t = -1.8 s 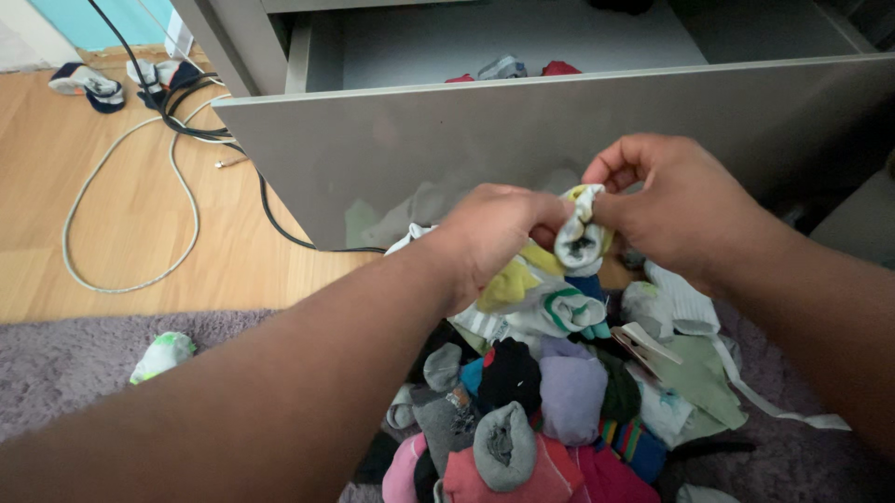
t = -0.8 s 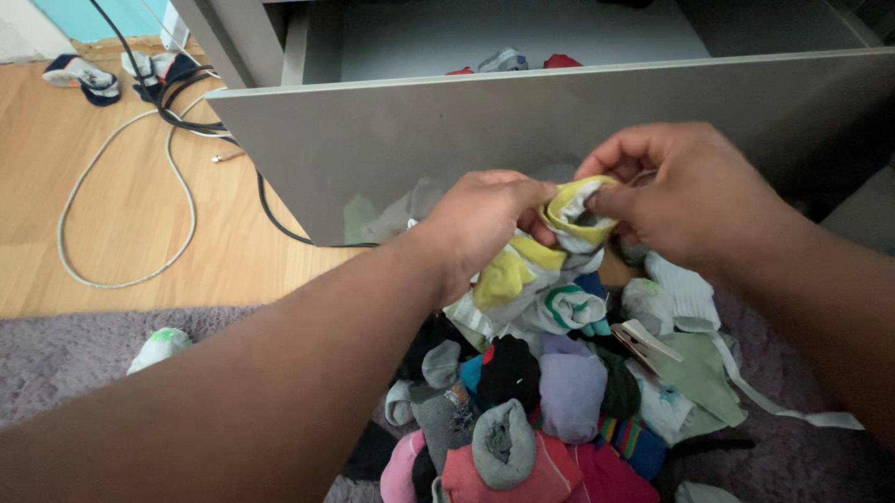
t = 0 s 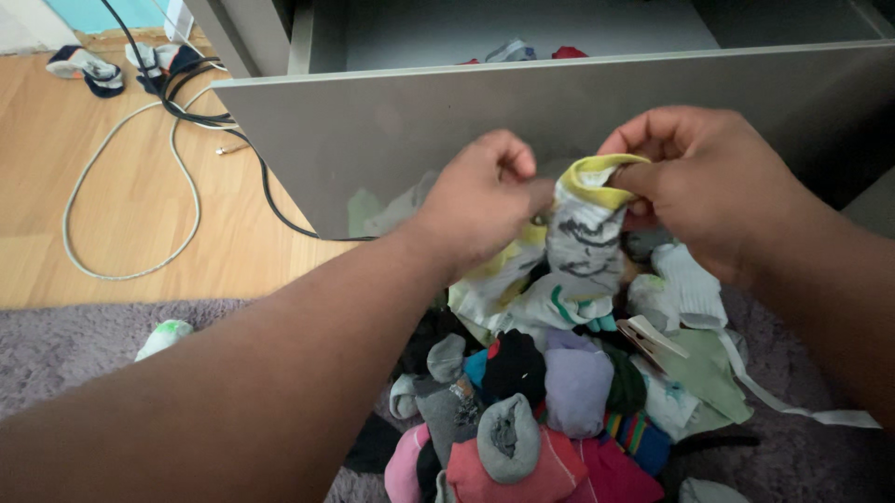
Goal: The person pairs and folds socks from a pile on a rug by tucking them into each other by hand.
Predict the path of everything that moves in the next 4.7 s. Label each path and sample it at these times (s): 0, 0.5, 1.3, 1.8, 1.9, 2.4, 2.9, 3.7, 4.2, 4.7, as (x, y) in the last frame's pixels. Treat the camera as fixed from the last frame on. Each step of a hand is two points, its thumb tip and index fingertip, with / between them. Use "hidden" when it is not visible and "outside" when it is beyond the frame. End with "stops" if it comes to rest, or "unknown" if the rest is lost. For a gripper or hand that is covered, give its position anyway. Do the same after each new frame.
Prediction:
yellow and white pair of socks: (559, 238) (564, 244) (559, 224) (562, 228) (565, 223) (563, 195) (572, 193) (566, 179) (551, 208) (592, 202)
left hand: (553, 186)/(534, 185) (524, 184)/(530, 145) (544, 202)/(511, 184) (566, 191)/(554, 201) (555, 180)/(554, 193) (520, 149)/(562, 150) (555, 167)/(574, 162) (540, 147)/(562, 152) (535, 151)/(564, 159) (573, 168)/(583, 178)
right hand: (610, 171)/(599, 162) (627, 204)/(618, 218) (588, 176)/(584, 192) (579, 179)/(572, 199) (592, 184)/(583, 190) (598, 186)/(584, 212) (616, 179)/(589, 168) (599, 174)/(596, 167) (591, 186)/(586, 181) (614, 146)/(601, 143)

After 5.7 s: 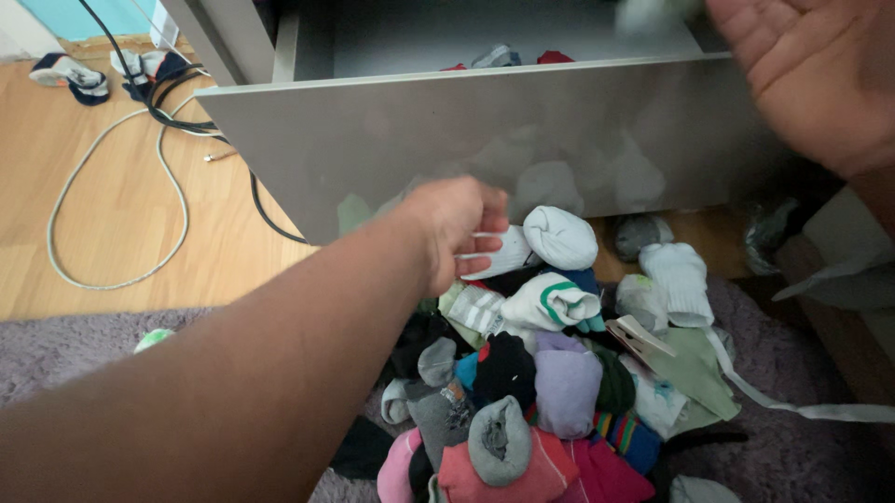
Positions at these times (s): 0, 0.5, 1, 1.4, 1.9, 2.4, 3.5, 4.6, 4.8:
yellow and white pair of socks: (646, 14) (655, 33) (665, 57) stops
black and red pair of socks: (503, 370) (513, 375) (537, 319) (540, 268) (515, 254) (525, 244) (541, 241) (538, 195) (545, 205)
left hand: (501, 205)/(504, 216) (516, 407)/(498, 387) (500, 297)/(499, 286) (516, 222)/(516, 242) (503, 268)/(517, 234) (513, 223)/(517, 199) (543, 225)/(528, 203) (514, 207)/(513, 195) (513, 200)/(523, 191)
right hand: outside (712, 13)/(641, 45) (565, 228)/(557, 240) (573, 229)/(558, 233) (549, 220)/(545, 233) (542, 213)/(553, 220) (559, 216)/(548, 215) (544, 218)/(579, 241) (605, 140)/(592, 172)

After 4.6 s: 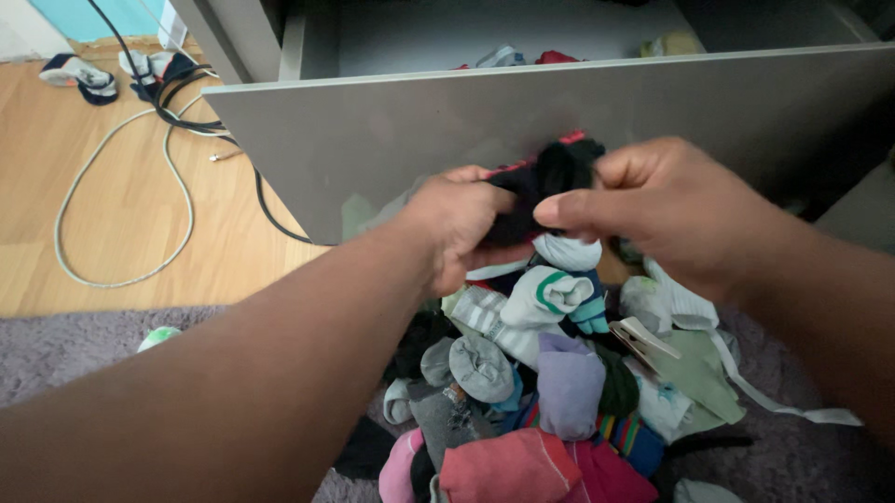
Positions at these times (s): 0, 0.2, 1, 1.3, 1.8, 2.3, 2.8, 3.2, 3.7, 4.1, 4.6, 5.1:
black and red pair of socks: (543, 184) (549, 195) (545, 211) (531, 250) (535, 253) (534, 254) (535, 250) (565, 236) (588, 245) (600, 211) (588, 241) (599, 229)
left hand: (517, 199)/(516, 186) (516, 192)/(526, 182) (522, 199)/(536, 209) (524, 206)/(544, 211) (530, 210)/(546, 216) (534, 209)/(547, 217) (522, 194)/(540, 208) (536, 179)/(553, 201) (557, 221)/(566, 200) (522, 203)/(527, 198) (541, 160)/(556, 178) (525, 187)/(540, 190)
right hand: (548, 209)/(584, 232) (611, 129)/(597, 162) (645, 85)/(627, 103) (606, 160)/(595, 177) (614, 153)/(600, 168) (617, 159)/(601, 171) (631, 150)/(612, 162) (587, 218)/(564, 208) (584, 242)/(578, 230) (621, 204)/(622, 180) (575, 221)/(577, 225) (575, 170)/(570, 185)

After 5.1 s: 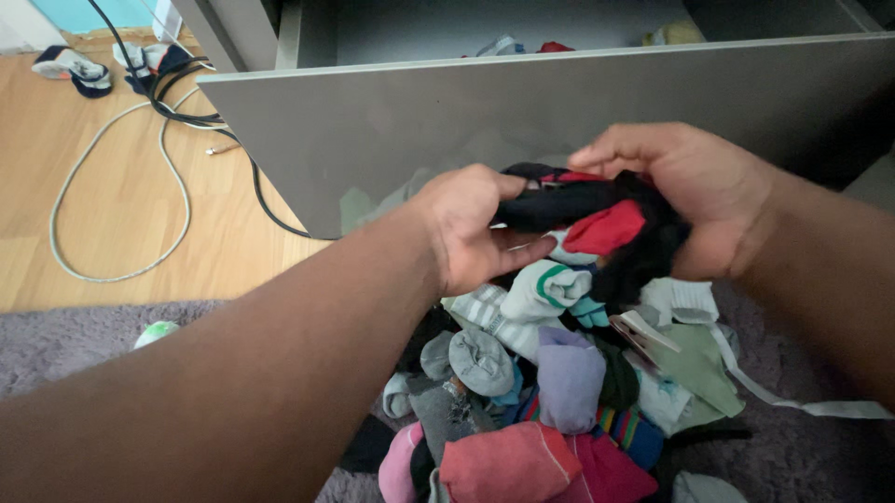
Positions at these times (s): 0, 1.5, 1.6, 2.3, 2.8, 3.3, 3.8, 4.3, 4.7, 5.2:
black and red pair of socks: (601, 224) (596, 224) (598, 213) (593, 223) (594, 220) (590, 222) (596, 222) (598, 224) (614, 205) (604, 213)
left hand: (526, 181)/(541, 184) (566, 195)/(546, 144) (572, 201)/(558, 152) (552, 205)/(528, 191) (565, 203)/(509, 169) (544, 171)/(543, 163) (549, 175)/(549, 171) (541, 175)/(548, 181) (473, 168)/(466, 185) (548, 150)/(564, 180)
right hand: (577, 164)/(571, 179) (577, 210)/(563, 203) (592, 178)/(577, 184) (592, 193)/(576, 191) (593, 192)/(584, 183) (590, 208)/(584, 198) (596, 189)/(589, 177) (598, 164)/(593, 193) (674, 174)/(668, 188) (633, 150)/(603, 159)

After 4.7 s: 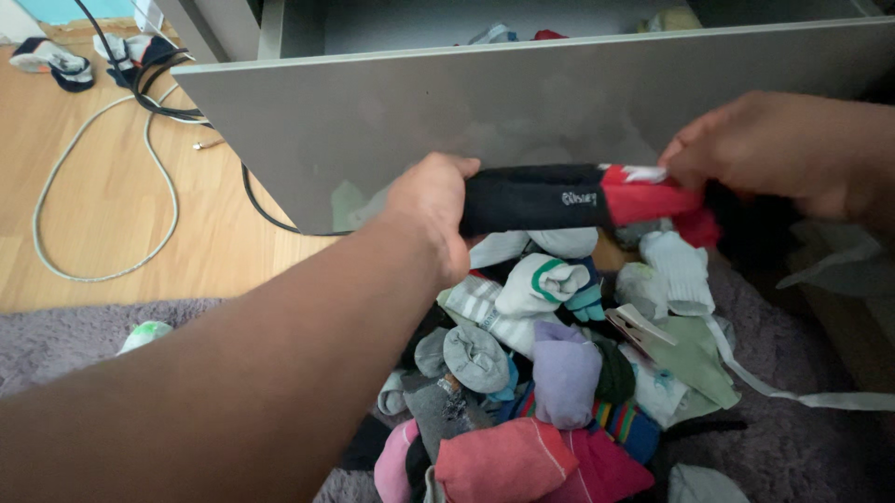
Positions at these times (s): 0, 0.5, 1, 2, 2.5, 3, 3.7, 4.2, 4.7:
black and red pair of socks: (608, 200) (598, 208) (594, 193) (591, 201) (537, 245) (596, 205) (591, 228) (596, 229) (561, 219)
left hand: (466, 163)/(459, 180) (541, 144)/(558, 174) (560, 211)/(548, 216) (557, 201)/(541, 190) (531, 224)/(520, 232) (545, 196)/(542, 204) (538, 225)/(540, 192) (548, 218)/(536, 185) (499, 205)/(491, 186)
right hand: (669, 168)/(662, 182) (627, 144)/(597, 154) (683, 132)/(692, 102) (641, 162)/(661, 177) (567, 194)/(565, 183) (644, 135)/(614, 136) (590, 166)/(582, 202) (581, 176)/(586, 213) (614, 170)/(596, 156)

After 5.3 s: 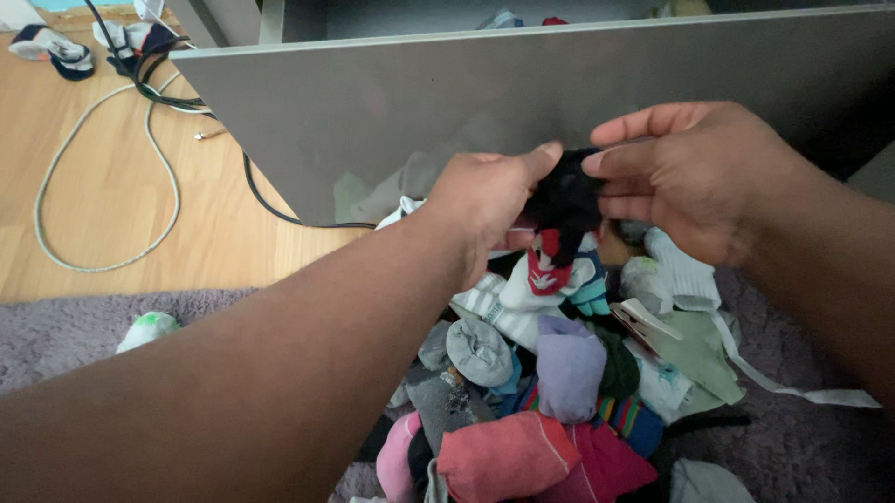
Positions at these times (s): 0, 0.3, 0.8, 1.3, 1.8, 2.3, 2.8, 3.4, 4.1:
black and red pair of socks: (562, 212) (564, 209) (571, 175) (590, 177) (591, 191) (591, 169) (613, 90) outside outside
lavender pair of socks: (569, 369) (569, 369) (569, 369) (569, 369) (569, 369) (569, 369) (569, 369) (575, 364) (691, 162)
left hand: (559, 159)/(548, 185) (565, 170)/(548, 196) (515, 141)/(540, 149) (573, 131)/(601, 157) (591, 103)/(630, 144) (586, 131)/(601, 142) (551, 117)/(568, 148) (561, 364)/(577, 318) (633, 183)/(646, 149)
right hand: (599, 159)/(598, 142) (600, 152)/(597, 139) (608, 157)/(589, 155) (638, 146)/(617, 142) (632, 128)/(622, 113) (626, 116)/(620, 86) (680, 39)/(643, 44) outside outside

